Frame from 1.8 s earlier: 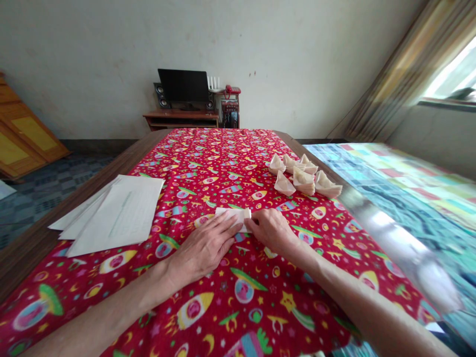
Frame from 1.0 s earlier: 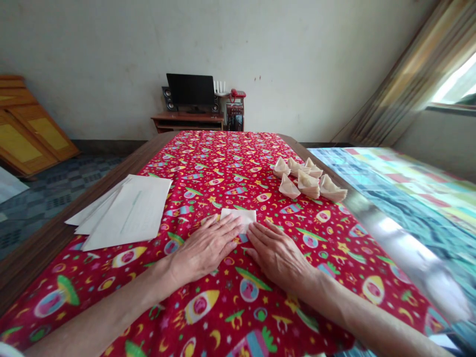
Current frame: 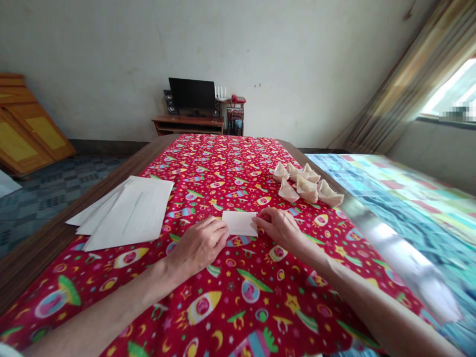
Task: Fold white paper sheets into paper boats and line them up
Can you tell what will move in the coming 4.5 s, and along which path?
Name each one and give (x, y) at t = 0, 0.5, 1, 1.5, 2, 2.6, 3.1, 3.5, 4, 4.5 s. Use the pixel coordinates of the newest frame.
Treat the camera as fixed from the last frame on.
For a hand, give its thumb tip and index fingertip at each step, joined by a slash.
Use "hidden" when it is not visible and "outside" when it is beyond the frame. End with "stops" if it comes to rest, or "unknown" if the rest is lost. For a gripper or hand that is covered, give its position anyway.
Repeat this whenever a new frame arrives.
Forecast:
folded white paper sheet: (240, 223) (241, 223) (240, 223) (248, 204) (238, 226) stops
left hand: (228, 233)/(230, 236) (227, 234)/(231, 234) (228, 234)/(231, 235) (218, 225)/(227, 199) (233, 248)/(236, 246) (233, 240)/(229, 251) (228, 234)/(225, 242) (227, 234)/(224, 242) (226, 235)/(227, 233) (229, 239)/(241, 234)
right hand: (257, 219)/(260, 221) (256, 226)/(257, 223) (255, 225)/(259, 229) (264, 210)/(264, 214) (250, 245)/(248, 246) (251, 242)/(251, 244) (255, 248)/(250, 247) stops

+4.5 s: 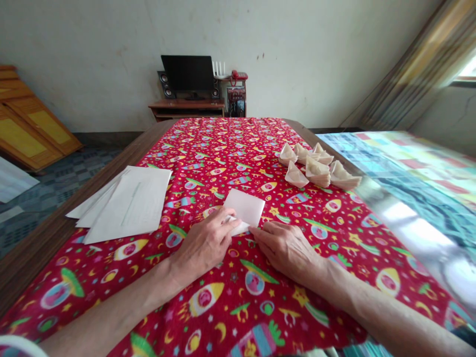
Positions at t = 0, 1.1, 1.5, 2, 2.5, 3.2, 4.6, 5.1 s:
left hand: (231, 229)/(244, 223) (228, 251)/(248, 231) (206, 258)/(224, 243) (233, 238)/(245, 230) (225, 221)/(234, 218) (216, 239)/(238, 232) (218, 246)/(244, 236) (225, 247)/(244, 236)
right hand: (260, 238)/(254, 236) (260, 238)/(258, 242) (259, 238)/(256, 240) (261, 230)/(252, 226) (260, 231)/(256, 229) (249, 235)/(252, 243) (248, 221)/(253, 223) (244, 251)/(233, 239)

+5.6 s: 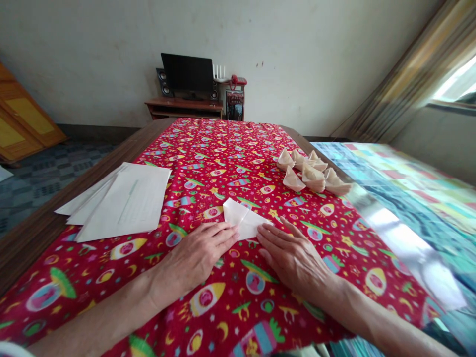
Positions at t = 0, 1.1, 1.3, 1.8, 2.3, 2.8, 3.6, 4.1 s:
left hand: (214, 246)/(242, 239) (237, 228)/(246, 200) (236, 228)/(243, 206) (240, 219)/(240, 201) (239, 219)/(242, 196) (239, 220)/(239, 200) (239, 219)/(242, 191) (239, 220)/(238, 200)
right hand: (264, 250)/(256, 238) (258, 229)/(267, 222) (260, 229)/(265, 226) (255, 202)/(255, 203) (251, 208)/(249, 200) (254, 204)/(250, 203) (252, 208)/(250, 196) (252, 208)/(257, 200)

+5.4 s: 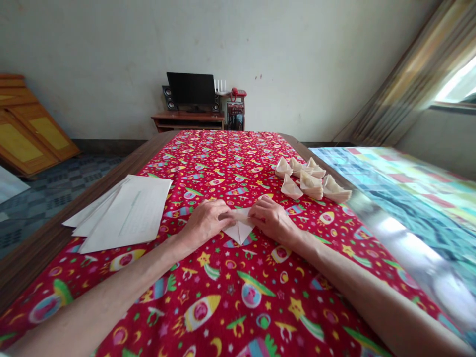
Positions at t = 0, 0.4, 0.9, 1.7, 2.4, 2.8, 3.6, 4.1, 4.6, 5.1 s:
folded white paper sheet: (240, 225) (240, 224) (238, 222) (238, 224) (239, 223) (240, 208) (239, 214) stops
left hand: (233, 221)/(230, 220) (225, 225)/(232, 226) (246, 252)/(248, 225) (216, 241)/(222, 224) (227, 224)/(231, 205) (227, 206)/(236, 202) (223, 217)/(219, 225) (223, 212)/(214, 221) (230, 225)/(246, 221) (244, 241)/(252, 223)
right hand: (250, 217)/(252, 221) (256, 223)/(252, 227) (253, 238)/(249, 234) (257, 229)/(256, 233) (250, 222)/(248, 201) (259, 206)/(258, 209) (258, 219)/(265, 228) (259, 218)/(263, 219) (259, 218)/(263, 220) (253, 226)/(243, 219)

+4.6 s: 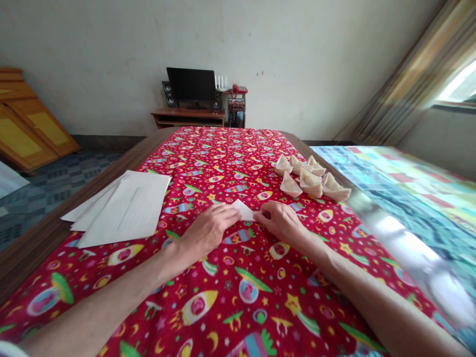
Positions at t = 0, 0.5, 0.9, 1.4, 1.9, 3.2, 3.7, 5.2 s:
folded white paper sheet: (239, 211) (237, 211) (238, 212) (236, 212) (236, 210) (234, 214) (234, 223) (232, 230)
left hand: (229, 221)/(244, 218) (242, 238)/(250, 220) (231, 237)/(238, 220) (215, 218)/(222, 206) (226, 216)/(235, 208) (230, 214)/(235, 209) (229, 212)/(235, 210) (221, 228)/(228, 227)
right hand: (258, 215)/(261, 218) (251, 222)/(242, 216) (253, 230)/(248, 228) (248, 224)/(250, 224) (242, 217)/(247, 216) (237, 210)/(239, 205) (242, 213)/(237, 207) (246, 228)/(238, 224)

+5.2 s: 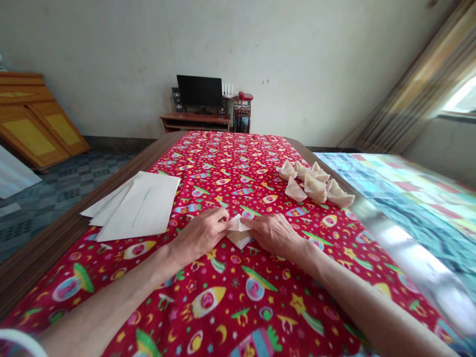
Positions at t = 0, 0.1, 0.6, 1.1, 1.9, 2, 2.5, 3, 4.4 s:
left hand: (229, 229)/(235, 228) (230, 230)/(237, 229) (235, 236)/(238, 237) (235, 239)/(237, 232) (221, 242)/(225, 237) (225, 239)/(229, 237) (232, 233)/(235, 232) (229, 229)/(224, 233) (222, 240)/(244, 232)
right hand: (252, 230)/(244, 226) (252, 229)/(244, 225) (249, 234)/(246, 232) (248, 237)/(246, 236) (249, 241)/(246, 240) (248, 241)/(246, 240) (248, 232)/(249, 238) (247, 226)/(252, 230) (244, 239)/(243, 238)

